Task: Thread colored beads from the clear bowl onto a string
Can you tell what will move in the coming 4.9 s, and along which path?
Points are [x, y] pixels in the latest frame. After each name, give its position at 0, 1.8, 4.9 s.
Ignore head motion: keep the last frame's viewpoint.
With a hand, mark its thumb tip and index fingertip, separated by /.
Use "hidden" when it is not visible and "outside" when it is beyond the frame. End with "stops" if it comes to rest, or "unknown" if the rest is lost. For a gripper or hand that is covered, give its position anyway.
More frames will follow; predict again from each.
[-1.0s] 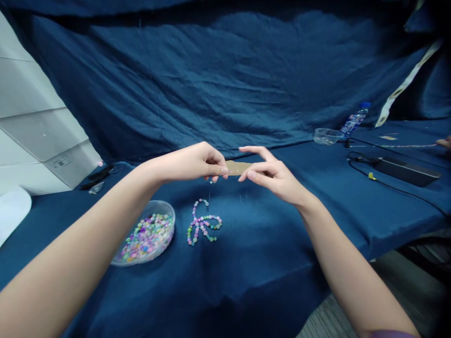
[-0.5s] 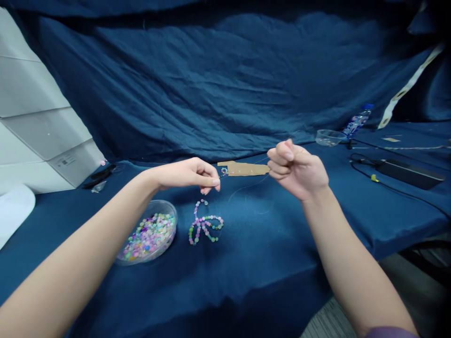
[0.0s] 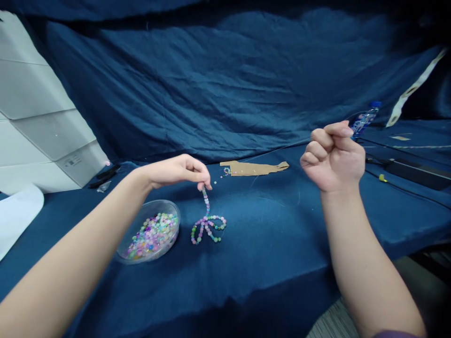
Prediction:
string of colored beads: [206, 222] [207, 209] [198, 205]
right hand: [333, 120]/[339, 144] [345, 18]/[358, 56] [303, 112]/[306, 135]

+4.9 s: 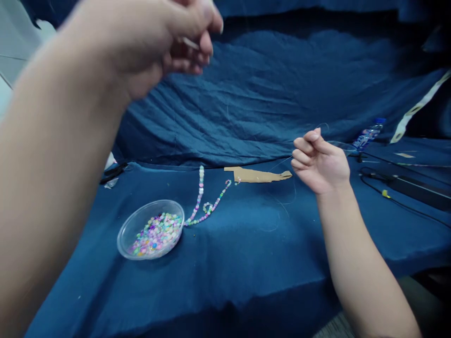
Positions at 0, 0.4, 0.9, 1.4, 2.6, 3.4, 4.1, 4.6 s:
string of colored beads: [204, 207] [210, 212] [210, 212] [210, 212] [210, 212] [210, 213] [213, 198] [209, 206]
left hand: [219, 43]/[220, 57] [212, 163]/[210, 169] [219, 182]/[223, 167] [230, 172]/[234, 170] [236, 173]/[238, 175] [238, 174]/[240, 177] [233, 147]/[234, 149] [226, 155]/[227, 159]
right hand: [309, 127]/[311, 148] [309, 145]/[313, 161] [280, 168]/[280, 176] [251, 181]/[249, 187] [248, 187]/[243, 189] [248, 187]/[246, 192] [248, 183]/[249, 192] [238, 187]/[238, 197]

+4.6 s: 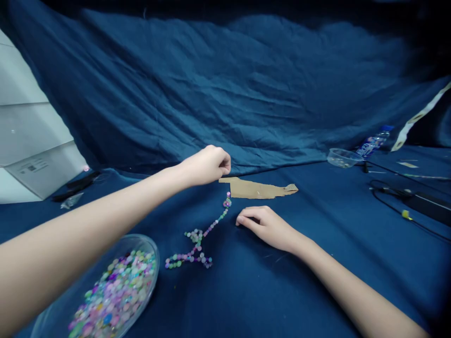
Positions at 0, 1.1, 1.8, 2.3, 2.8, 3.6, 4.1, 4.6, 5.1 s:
string of colored beads: [199, 241] [200, 239] [202, 243] [201, 241] [201, 241] [196, 229] [201, 238] [198, 231] [199, 228]
left hand: [223, 172]/[223, 176] [225, 188]/[222, 184] [176, 213]/[173, 216] [155, 253]/[164, 232] [207, 212]/[213, 209] [214, 181]/[213, 183] [201, 198]/[200, 206] [210, 181]/[210, 183] [215, 168]/[213, 173]
right hand: [238, 216]/[237, 228] [238, 221]/[236, 229] [239, 225]/[237, 234] [242, 221]/[244, 231] [238, 222]/[253, 229] [230, 209]/[234, 206] [233, 202]/[232, 186] [221, 204]/[219, 196] [209, 204]/[209, 197]

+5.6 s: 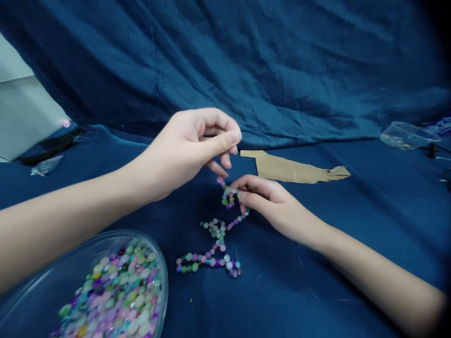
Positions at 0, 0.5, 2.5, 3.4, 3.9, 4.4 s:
string of colored beads: [221, 230] [219, 237] hidden hidden [186, 219] [189, 214]
left hand: [250, 138]/[238, 145] [234, 145]/[231, 152] unknown
right hand: [233, 193]/[227, 195] [225, 205]/[222, 212] outside/[239, 337] [297, 223]/[308, 245] [305, 186]/[316, 190] [406, 149]/[377, 144]

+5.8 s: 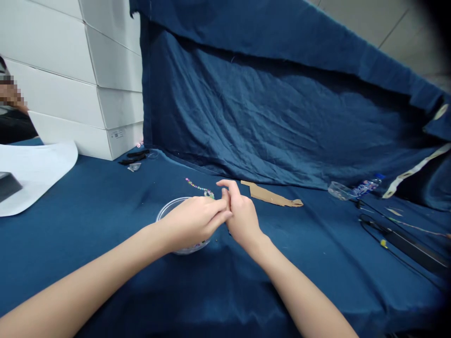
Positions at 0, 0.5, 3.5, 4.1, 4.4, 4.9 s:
string of colored beads: [208, 193] [217, 210] [221, 214] [227, 211] [224, 211] [229, 213]
left hand: [230, 215]/[218, 223] [211, 166]/[202, 186] [184, 141]/[180, 157] [216, 183]/[200, 194] [212, 177]/[203, 191] [224, 186]/[225, 195]
right hand: [221, 191]/[216, 186] [238, 188]/[244, 205] unknown

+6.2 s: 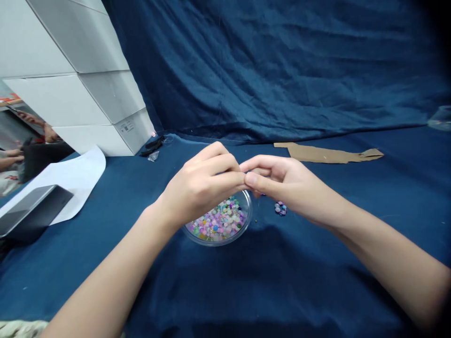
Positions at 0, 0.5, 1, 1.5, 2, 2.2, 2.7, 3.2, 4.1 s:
string of colored beads: [280, 207] [239, 172] [239, 168] [236, 169] [239, 168] [239, 168] [238, 167] [238, 166] [243, 180]
left hand: [248, 183]/[242, 187] [238, 190]/[232, 193] [226, 194]/[225, 198] [243, 193]/[242, 178] [245, 199]/[245, 183] [246, 199]/[246, 184] [245, 200]/[247, 180] [247, 197]/[248, 179] [225, 212]/[225, 216]
right hand: [238, 181]/[234, 178] [244, 184]/[243, 190] [242, 180]/[245, 186] [252, 178]/[254, 185] [250, 184]/[249, 189] [250, 185]/[249, 189] [245, 186]/[247, 192] [242, 183]/[246, 191] [265, 160]/[259, 177]

